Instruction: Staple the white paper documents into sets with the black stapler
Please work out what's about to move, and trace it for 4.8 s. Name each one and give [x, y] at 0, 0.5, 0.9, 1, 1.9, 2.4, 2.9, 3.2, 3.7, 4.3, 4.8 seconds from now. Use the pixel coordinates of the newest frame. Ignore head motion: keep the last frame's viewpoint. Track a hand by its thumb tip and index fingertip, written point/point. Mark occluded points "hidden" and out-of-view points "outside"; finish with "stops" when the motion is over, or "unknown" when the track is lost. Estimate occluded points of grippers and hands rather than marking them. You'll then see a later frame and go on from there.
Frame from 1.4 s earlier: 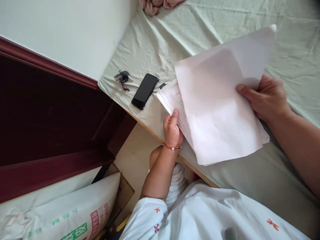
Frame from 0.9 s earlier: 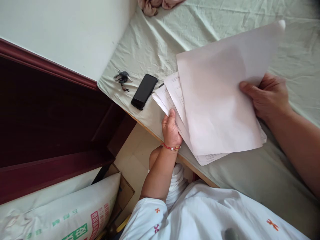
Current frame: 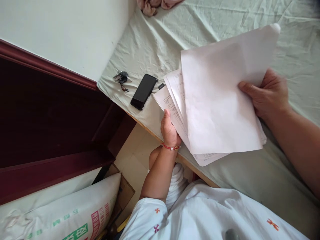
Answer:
stack of white paper documents: [222, 100] [221, 104] [220, 105] [220, 105] [218, 106] [217, 106] [216, 106] [217, 105] [218, 104] [219, 105] [216, 106]
left hand: [165, 108]/[173, 99] [167, 108]/[178, 106] [171, 110]/[181, 110] [173, 110]/[181, 110] [171, 109]/[179, 106] [169, 110]/[177, 105] [173, 110]/[182, 110] [173, 110]/[182, 110] [174, 109]/[185, 110] [174, 110]/[185, 110] [174, 110]/[183, 108]
right hand: [236, 87]/[242, 74] [233, 89]/[237, 84] [234, 89]/[237, 85] [234, 89]/[238, 88] [234, 88]/[238, 86] [233, 89]/[236, 86] [234, 89]/[236, 86] [234, 88]/[236, 86] [236, 87]/[239, 87] [235, 87]/[239, 88] [243, 83]/[250, 96]

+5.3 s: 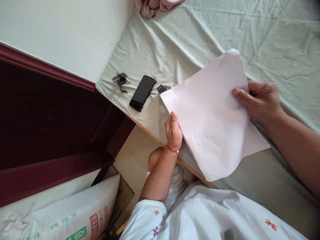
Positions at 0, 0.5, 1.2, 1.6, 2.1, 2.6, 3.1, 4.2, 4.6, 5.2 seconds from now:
stack of white paper documents: [211, 115] [211, 114] [211, 115] [210, 116] [208, 116] [191, 99] [197, 111] [178, 95] [181, 98] [185, 92]
left hand: [172, 111]/[178, 109] [171, 111]/[177, 110] [171, 110]/[176, 111] [174, 112]/[180, 112] [172, 111]/[176, 111] [154, 110]/[158, 103] [158, 124]/[158, 117] [161, 140]/[154, 132] [166, 138]/[155, 127] unknown
right hand: [232, 92]/[239, 102] [231, 92]/[242, 102] [228, 90]/[237, 100] [227, 90]/[238, 101] [224, 96]/[232, 90] [245, 82]/[227, 83] [228, 128]/[223, 107] [227, 108]/[218, 99] [222, 110]/[216, 101] [212, 105]/[212, 101]

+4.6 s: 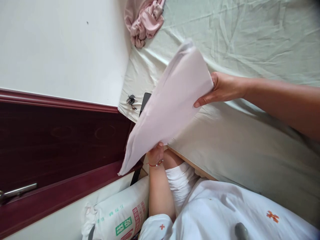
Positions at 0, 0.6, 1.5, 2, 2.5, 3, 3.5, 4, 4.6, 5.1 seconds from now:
stack of white paper documents: [166, 107] [167, 102] [230, 140] [214, 132] [208, 129] [211, 126] [211, 127] [212, 125] [217, 131] [208, 117]
right hand: [197, 110]/[194, 102] [192, 107]/[195, 102] [198, 118]/[191, 112] [198, 97]/[197, 101] [197, 95]/[199, 99] [198, 94]/[204, 97] [200, 91]/[204, 94] [200, 91]/[204, 94] [199, 95]/[202, 98] [197, 85]/[201, 89]

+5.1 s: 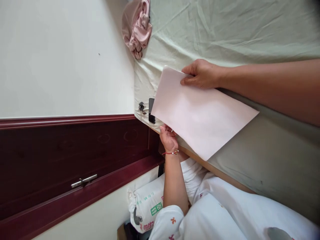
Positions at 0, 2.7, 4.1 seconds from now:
stack of white paper documents: [200, 112] [198, 113] [194, 110]
left hand: [159, 126]/[168, 124] [166, 123]/[167, 123] [163, 126]/[160, 122]
right hand: [183, 83]/[187, 87] [189, 86]/[182, 85] [189, 75]/[183, 74]

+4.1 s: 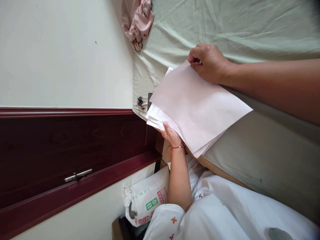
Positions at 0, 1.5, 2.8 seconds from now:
stack of white paper documents: [195, 107] [204, 114] [161, 104]
left hand: [163, 122]/[160, 117] [164, 125]/[173, 115] [148, 123]/[155, 112]
right hand: [193, 68]/[186, 67] [191, 83]/[192, 81] [185, 94]/[177, 83]

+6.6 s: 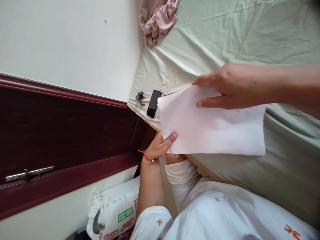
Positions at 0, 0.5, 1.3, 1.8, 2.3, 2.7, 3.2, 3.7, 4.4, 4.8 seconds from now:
stack of white paper documents: [210, 123] [231, 129] [219, 116] [219, 117] [220, 118] [220, 120] [220, 119] [234, 129] [215, 114] [211, 109]
left hand: [178, 135]/[179, 136] [173, 122]/[169, 122] [170, 118]/[165, 109] [170, 121]/[170, 109] [165, 117]/[158, 107] [158, 107]/[147, 100] [157, 106]/[149, 101] [157, 119]/[155, 117] [185, 121]/[181, 122] [177, 122]/[177, 121]
right hand: [197, 102]/[198, 91] [210, 99]/[216, 100] [217, 90]/[218, 93] [220, 90]/[219, 93] [216, 90]/[219, 95] [214, 91]/[221, 95] [215, 91]/[220, 96] [215, 100]/[214, 102] [212, 93]/[213, 90] [216, 87]/[214, 88]

